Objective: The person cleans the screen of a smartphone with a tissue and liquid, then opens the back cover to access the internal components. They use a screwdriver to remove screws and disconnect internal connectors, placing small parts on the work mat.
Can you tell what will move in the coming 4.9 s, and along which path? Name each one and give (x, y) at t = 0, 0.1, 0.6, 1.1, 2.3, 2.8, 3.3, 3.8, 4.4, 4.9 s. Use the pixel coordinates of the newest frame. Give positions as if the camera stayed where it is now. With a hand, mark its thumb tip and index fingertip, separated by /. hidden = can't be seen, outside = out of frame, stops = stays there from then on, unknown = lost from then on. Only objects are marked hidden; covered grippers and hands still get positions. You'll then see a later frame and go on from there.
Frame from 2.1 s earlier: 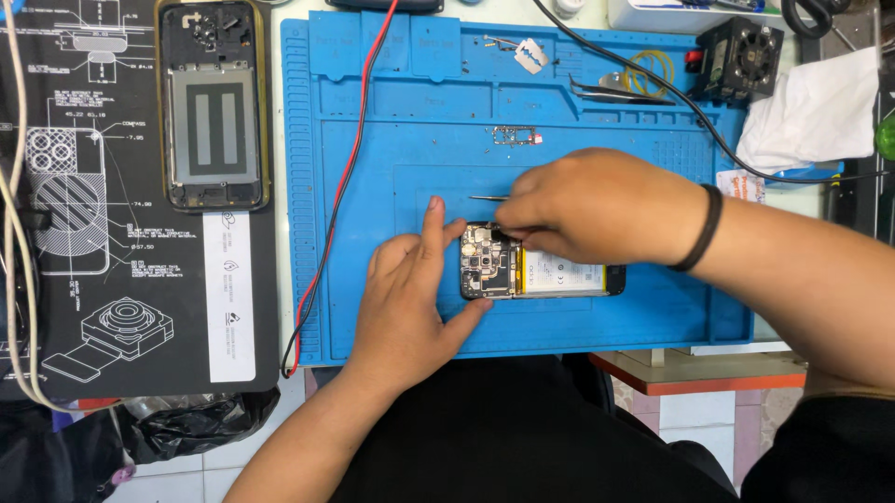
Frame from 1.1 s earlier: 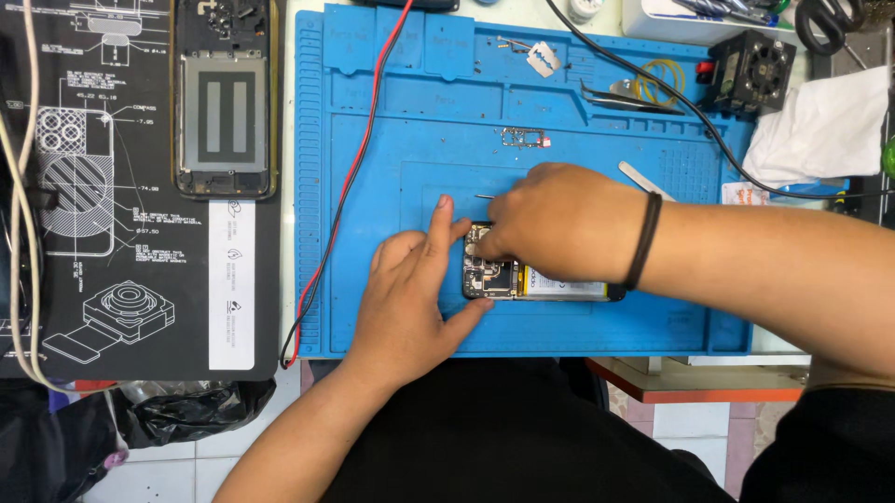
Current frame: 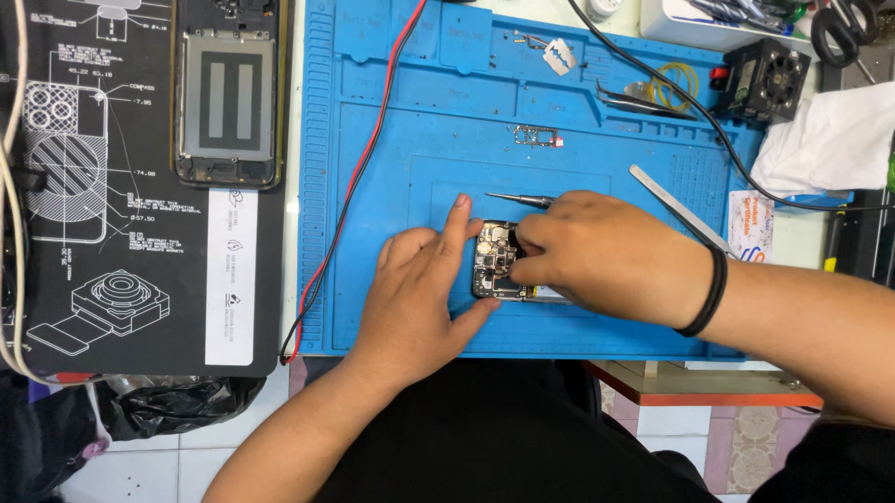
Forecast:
opened smartphone with exposed battery and circuit board: (515, 263) (515, 263) (515, 263) (515, 263) (538, 246) (537, 242) (550, 249) stops
right hand: (545, 282)/(516, 282) (541, 277)/(502, 281) (551, 294)/(522, 279) (546, 306)/(531, 283) (510, 285)/(525, 273) (507, 272)/(530, 269) (505, 280)/(516, 269) (505, 280)/(514, 270) (509, 283)/(518, 270) (511, 279)/(521, 276)

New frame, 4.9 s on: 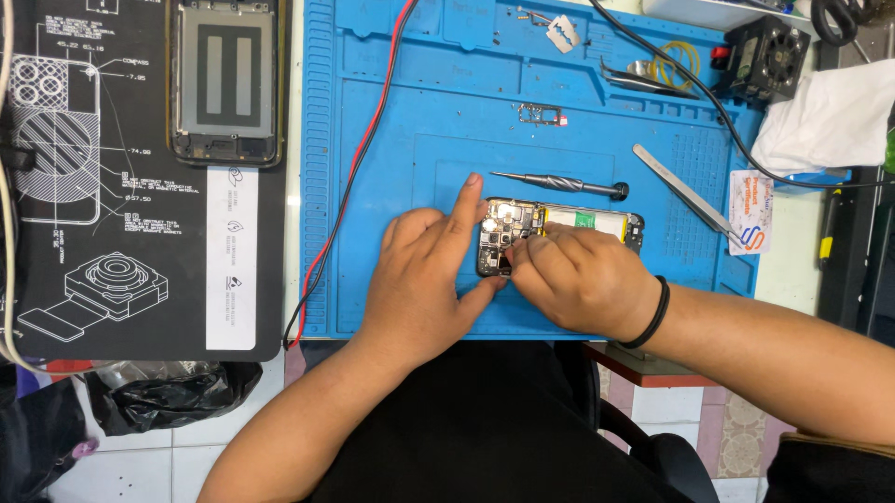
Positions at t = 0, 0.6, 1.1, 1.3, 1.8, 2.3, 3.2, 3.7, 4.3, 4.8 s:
opened smartphone with exposed battery and circuit board: (559, 225) (524, 217) (522, 214) (522, 215) (523, 221) (533, 216) (540, 217) (556, 223) (556, 230) (562, 224)
left hand: (497, 287)/(473, 175) (501, 286)/(473, 177) (502, 286)/(474, 176) (502, 286)/(474, 176) (502, 286)/(473, 175) (498, 284)/(474, 174) (494, 279)/(474, 176) (491, 275)/(471, 175) (488, 281)/(472, 176) (477, 284)/(458, 175)
right hand: (518, 257)/(528, 254) (513, 248)/(524, 237) (511, 248)/(514, 234) (506, 252)/(518, 242) (514, 255)/(520, 241) (498, 258)/(518, 250) (498, 253)/(512, 240) (498, 251)/(510, 247) (503, 261)/(498, 229) (484, 265)/(481, 225)

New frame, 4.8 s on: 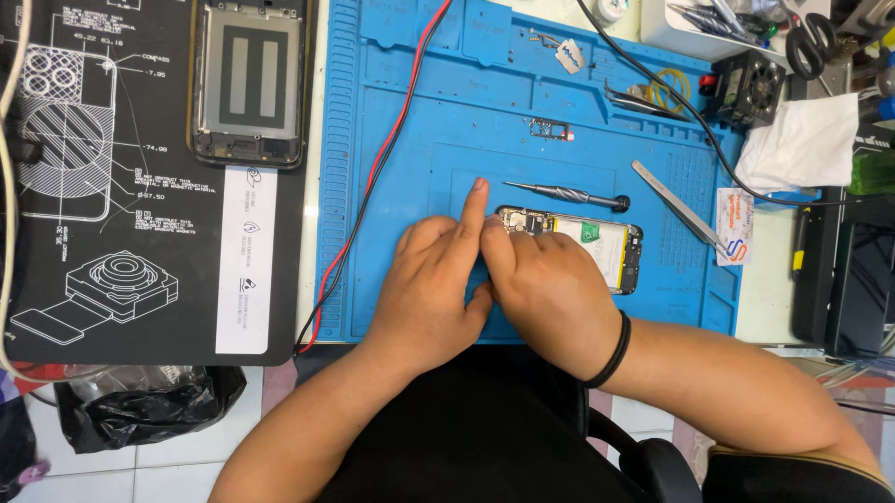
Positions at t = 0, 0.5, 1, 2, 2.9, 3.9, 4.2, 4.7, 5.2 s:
opened smartphone with exposed battery and circuit board: (573, 232) (576, 232) (568, 238) (565, 222) (531, 217) (528, 215) (574, 223) (579, 227) (585, 220)
left hand: (490, 289)/(481, 182) (492, 288)/(477, 180) (494, 288)/(481, 182) (496, 285)/(487, 182) (499, 282)/(489, 182) (496, 282)/(479, 175) (500, 277)/(459, 166) stops
right hand: (496, 271)/(496, 231) (509, 269)/(510, 247) (511, 269)/(507, 243) (519, 254)/(516, 232) (511, 257)/(498, 228) (513, 258)/(490, 215) (509, 256)/(483, 230) (505, 255)/(481, 228) (509, 259)/(480, 214)

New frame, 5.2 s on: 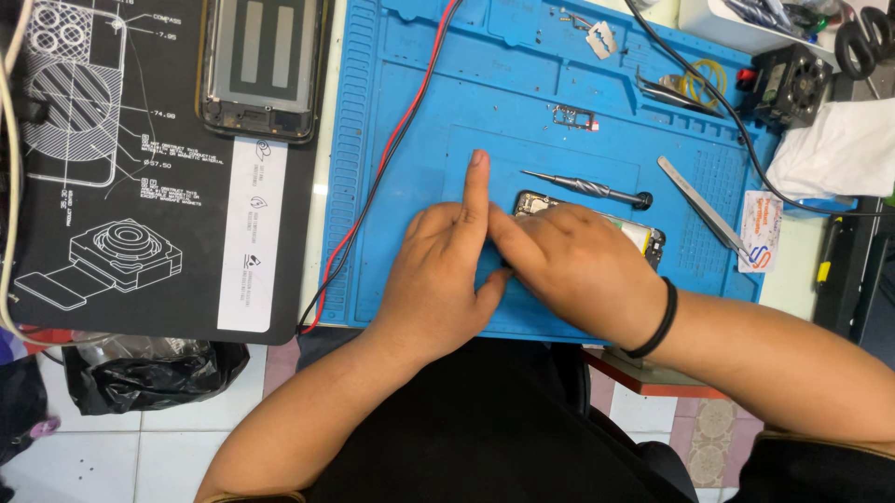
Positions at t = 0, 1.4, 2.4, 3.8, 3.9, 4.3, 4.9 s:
opened smartphone with exposed battery and circuit board: (601, 218) (595, 219) (533, 243) (535, 205) (535, 205) (591, 220) (590, 221)
right hand: (518, 253)/(492, 205) (518, 247)/(487, 208) (536, 249)/(523, 198) (533, 249)/(495, 213) (532, 250)/(488, 206) (522, 247)/(493, 211) (521, 247)/(494, 209)

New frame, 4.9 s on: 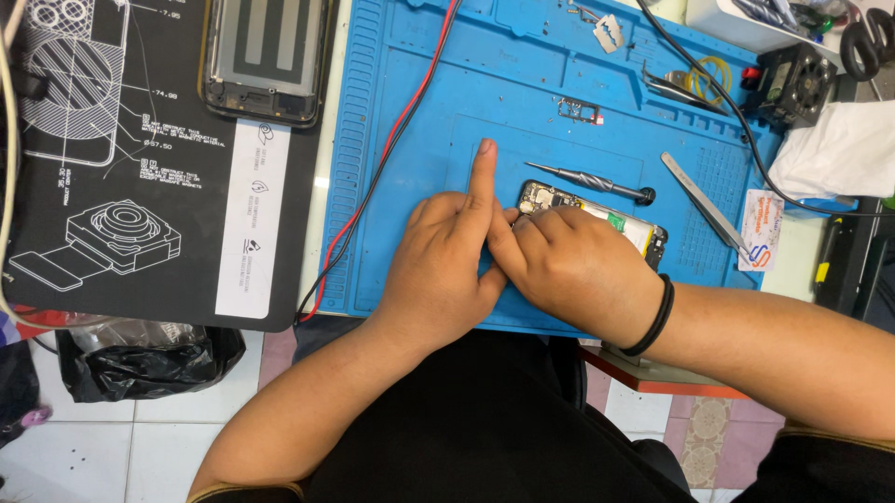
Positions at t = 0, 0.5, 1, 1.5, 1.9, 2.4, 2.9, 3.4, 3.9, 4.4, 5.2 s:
opened smartphone with exposed battery and circuit board: (594, 215) (597, 215) (540, 233) (590, 230) (569, 234) (589, 249) (600, 264) (505, 100) (442, 166) (443, 228) (445, 194)
left hand: (507, 259)/(486, 147) (507, 260)/(488, 148) (510, 259)/(488, 147) (511, 258)/(491, 148) (513, 264)/(496, 148) (549, 266)/(580, 213) (586, 281)/(577, 246) (506, 147)/(490, 58) (471, 222)/(422, 119) (476, 274)/(506, 234) (479, 235)/(452, 159)
right hand: (523, 240)/(498, 201) (522, 240)/(501, 205) (550, 233)/(534, 180) (529, 235)/(513, 185) (558, 236)/(559, 192) (680, 281)/(703, 262) (706, 296)/(716, 287) (614, 342)/(631, 294) (540, 339)/(574, 289) (539, 333)/(574, 300) (529, 263)/(555, 256)

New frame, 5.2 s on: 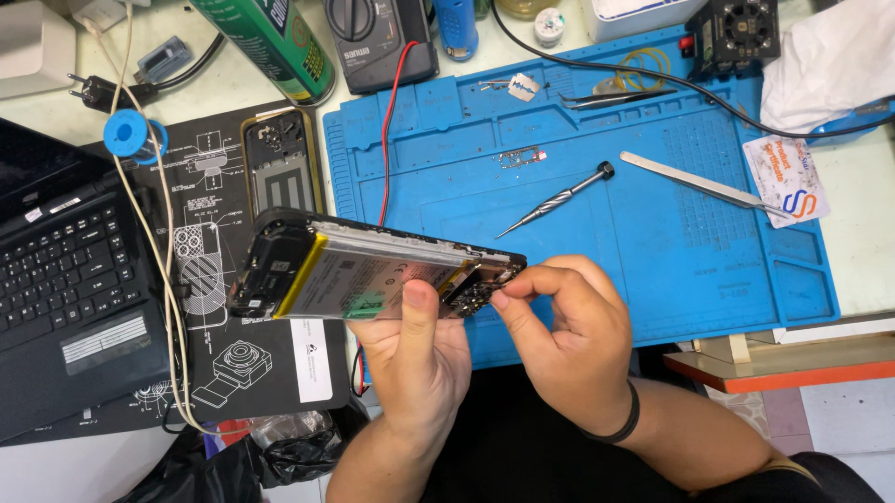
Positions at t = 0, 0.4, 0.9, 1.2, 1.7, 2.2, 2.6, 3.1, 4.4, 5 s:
opened smartphone with exposed battery and circuit board: (380, 271) (378, 260) (364, 266) (369, 273) (368, 260) (380, 237) (384, 224) (394, 218) (366, 262) (407, 269)
small black phone component: hidden hidden hidden hidden hidden hidden hidden (497, 293) (556, 254) (459, 137)
left hand: (416, 291)/(381, 244) (415, 282)/(372, 238) (391, 281)/(352, 233) (405, 292)/(361, 243) (401, 282)/(360, 238) (421, 267)/(371, 222) (432, 258)/(376, 212) (441, 254)/(392, 209) (381, 276)/(363, 244) (418, 287)/(410, 260)
right hand: (497, 296)/(512, 284) (495, 290)/(511, 280) (495, 307)/(518, 284) (496, 301)/(512, 283) (491, 300)/(506, 281) (497, 298)/(504, 286) (505, 309)/(511, 291) (510, 301)/(502, 287) (561, 263)/(560, 248) (463, 135)/(475, 122)

